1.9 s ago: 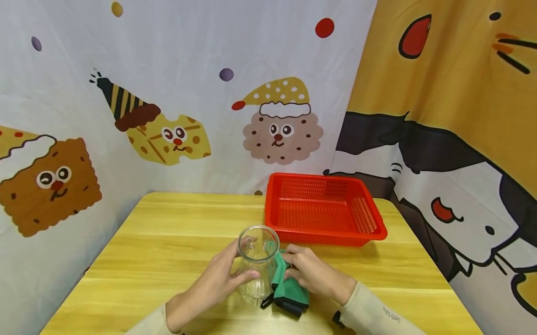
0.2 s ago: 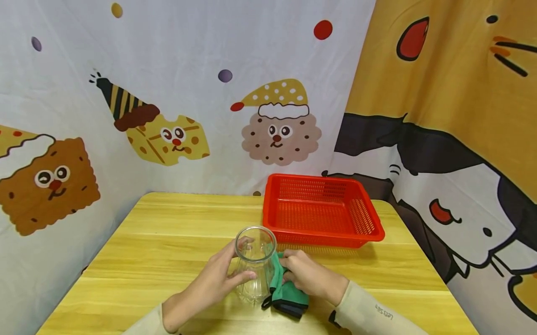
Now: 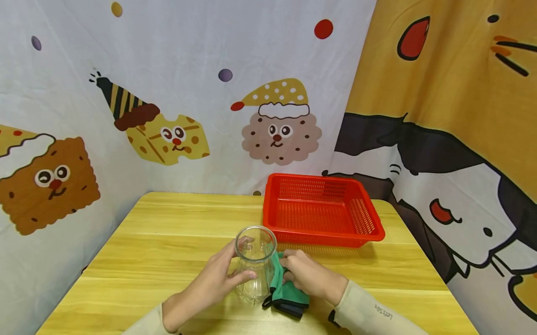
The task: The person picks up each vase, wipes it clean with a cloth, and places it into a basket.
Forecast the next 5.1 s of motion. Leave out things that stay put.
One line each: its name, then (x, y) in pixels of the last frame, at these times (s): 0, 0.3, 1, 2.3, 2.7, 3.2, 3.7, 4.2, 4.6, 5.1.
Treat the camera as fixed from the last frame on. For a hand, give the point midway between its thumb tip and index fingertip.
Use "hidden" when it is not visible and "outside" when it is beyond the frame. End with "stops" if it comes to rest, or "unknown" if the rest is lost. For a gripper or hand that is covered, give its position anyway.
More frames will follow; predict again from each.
green cloth with black trim: (287, 288) (288, 289) (287, 287) (286, 287) (285, 286) (284, 284) (283, 282) (282, 280) stops
right hand: (280, 277) (278, 278) (278, 276) (276, 269) (277, 268) (276, 266) (276, 265) (276, 265) stops

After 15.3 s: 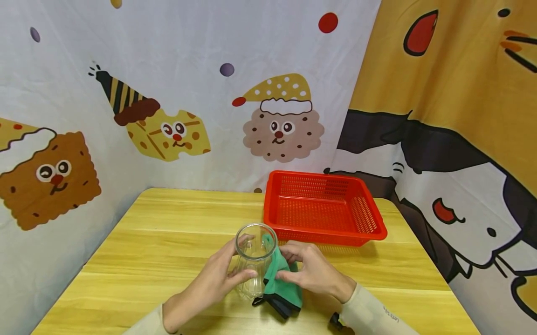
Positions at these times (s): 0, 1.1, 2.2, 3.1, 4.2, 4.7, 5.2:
green cloth with black trim: (282, 280) (280, 278) (279, 273) (279, 271) (292, 260) stops
right hand: (273, 268) (273, 265) (273, 260) (274, 255) (294, 247) stops

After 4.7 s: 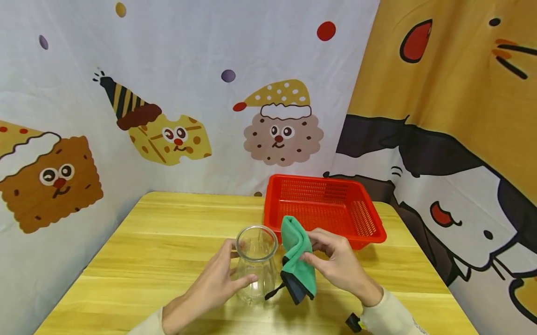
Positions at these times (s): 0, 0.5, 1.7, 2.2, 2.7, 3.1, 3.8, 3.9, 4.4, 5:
green cloth with black trim: (297, 261) (295, 262) (286, 269) (280, 268) (280, 269) (280, 269) stops
right hand: (300, 248) (298, 249) (284, 254) (278, 253) (275, 254) (274, 254) (273, 258) stops

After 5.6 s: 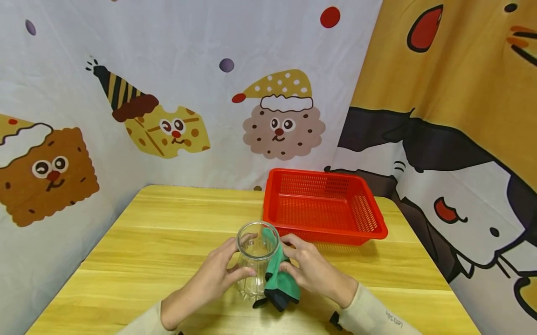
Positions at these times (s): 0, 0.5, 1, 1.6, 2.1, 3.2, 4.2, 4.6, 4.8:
green cloth with black trim: (281, 273) (282, 274) (283, 276) (283, 278) (284, 279) (285, 281) stops
right hand: (274, 258) (274, 260) (275, 259) (275, 263) (276, 268) (276, 268) (277, 276) stops

